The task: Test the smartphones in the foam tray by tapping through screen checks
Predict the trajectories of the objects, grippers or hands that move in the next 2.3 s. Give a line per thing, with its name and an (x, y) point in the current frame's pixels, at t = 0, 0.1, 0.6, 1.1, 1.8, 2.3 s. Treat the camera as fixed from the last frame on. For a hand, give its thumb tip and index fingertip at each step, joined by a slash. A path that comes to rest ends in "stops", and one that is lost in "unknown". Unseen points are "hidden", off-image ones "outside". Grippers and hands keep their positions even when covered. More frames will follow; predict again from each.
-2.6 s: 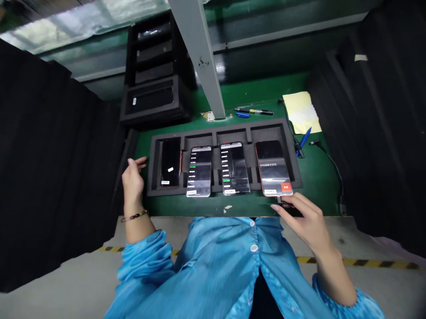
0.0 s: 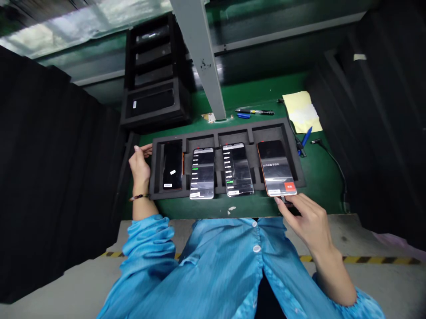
small black USB cable plug: (284, 200) (284, 201) (298, 209) (285, 201) (283, 197) (283, 196)
left hand: (134, 146)/(153, 146) (133, 145)/(153, 146) (133, 143)/(153, 147) (248, 145)/(248, 142) (295, 138)/(268, 149) (288, 140)/(271, 145)
right hand: (279, 204)/(282, 205) (280, 203)/(282, 206) (301, 206)/(290, 216) (283, 203)/(271, 204) (284, 196)/(268, 201) (285, 197)/(272, 202)

